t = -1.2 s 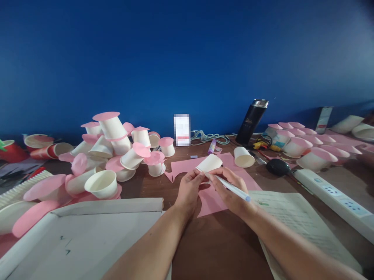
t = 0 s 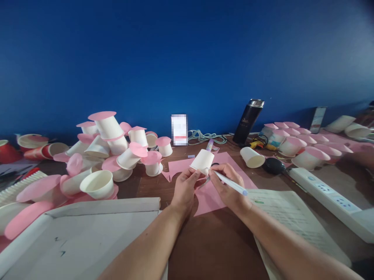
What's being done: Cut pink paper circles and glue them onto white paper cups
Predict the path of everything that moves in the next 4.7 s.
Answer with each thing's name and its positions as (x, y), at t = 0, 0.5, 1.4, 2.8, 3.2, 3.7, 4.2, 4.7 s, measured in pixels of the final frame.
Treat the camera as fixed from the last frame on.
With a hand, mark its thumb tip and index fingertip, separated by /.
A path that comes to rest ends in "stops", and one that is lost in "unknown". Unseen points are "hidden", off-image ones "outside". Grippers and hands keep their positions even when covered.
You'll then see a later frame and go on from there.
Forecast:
white paper cup: (202, 162) (202, 161) (185, 152) hidden (187, 155) stops
white pen with lavender cap: (230, 183) (223, 185) (205, 168) (208, 168) (210, 166) (211, 167) (209, 170) (210, 167)
left hand: (203, 170)/(200, 175) (201, 169)/(199, 174) (187, 160)/(184, 164) unknown
right hand: (210, 174)/(211, 172) (206, 174)/(207, 173) (193, 163)/(193, 161) (196, 165)/(194, 164) stops

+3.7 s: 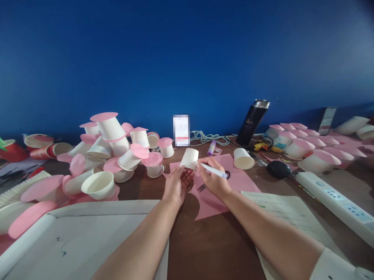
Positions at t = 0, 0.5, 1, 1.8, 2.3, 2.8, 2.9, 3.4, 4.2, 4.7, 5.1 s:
white pen with lavender cap: (213, 170) (210, 174) (212, 170) (210, 174) (214, 168) (211, 171) (209, 174) (215, 168) (212, 172) (208, 176) (208, 177)
left hand: (184, 166)/(184, 168) (183, 166)/(184, 167) (185, 165)/(185, 167) (184, 168)/(185, 169) (191, 167)/(189, 169) (195, 168)/(194, 171) (195, 168)/(194, 170) (196, 170)/(195, 176) (196, 169)/(196, 172) (193, 167)/(192, 171) (192, 167)/(190, 172)

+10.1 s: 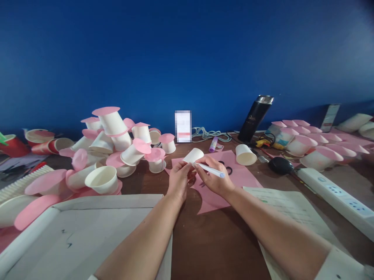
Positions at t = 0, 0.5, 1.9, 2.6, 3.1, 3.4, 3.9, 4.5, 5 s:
white pen with lavender cap: (210, 170) (209, 173) (210, 173) (211, 174) (211, 177) stops

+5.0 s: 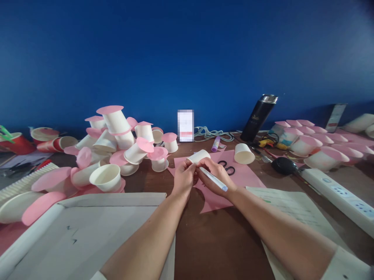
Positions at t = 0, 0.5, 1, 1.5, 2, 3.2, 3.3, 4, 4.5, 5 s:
white pen with lavender cap: (214, 179) (213, 179) (211, 182) (209, 184) (220, 178) (226, 168) (223, 172) (222, 171) (228, 174) (218, 169)
right hand: (199, 170)/(199, 169) (199, 170)/(199, 169) (197, 171)/(198, 170) (196, 173)/(196, 172) (200, 167)/(199, 165) (207, 157)/(207, 162) (205, 159)/(202, 164) (203, 160)/(204, 163) (211, 158)/(211, 157) (203, 162)/(201, 160)

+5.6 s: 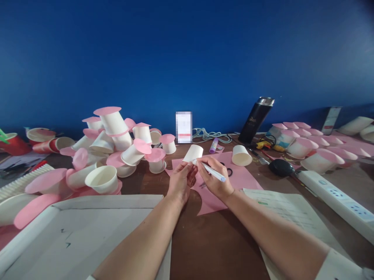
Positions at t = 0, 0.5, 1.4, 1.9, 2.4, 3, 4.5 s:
white paper cup: (193, 154) (194, 156) (193, 153) (179, 142) (206, 150) (216, 146) (199, 164)
white pen with lavender cap: (213, 172) (221, 168) (217, 161) (231, 156) (226, 156) (234, 156) (212, 165)
pink paper sheet with cutouts: (220, 180) (220, 180) (220, 180) (220, 180) (220, 180) (222, 181) (229, 190)
left hand: (193, 162)/(190, 165) (188, 164)/(187, 163) (195, 162)/(192, 165) (183, 156)/(182, 158) unknown
right hand: (199, 164)/(197, 162) (206, 159)/(206, 155) (202, 161)/(201, 160) (223, 144)/(214, 145) (208, 152)/(214, 139) (216, 148)/(226, 135) (198, 169)/(202, 154)

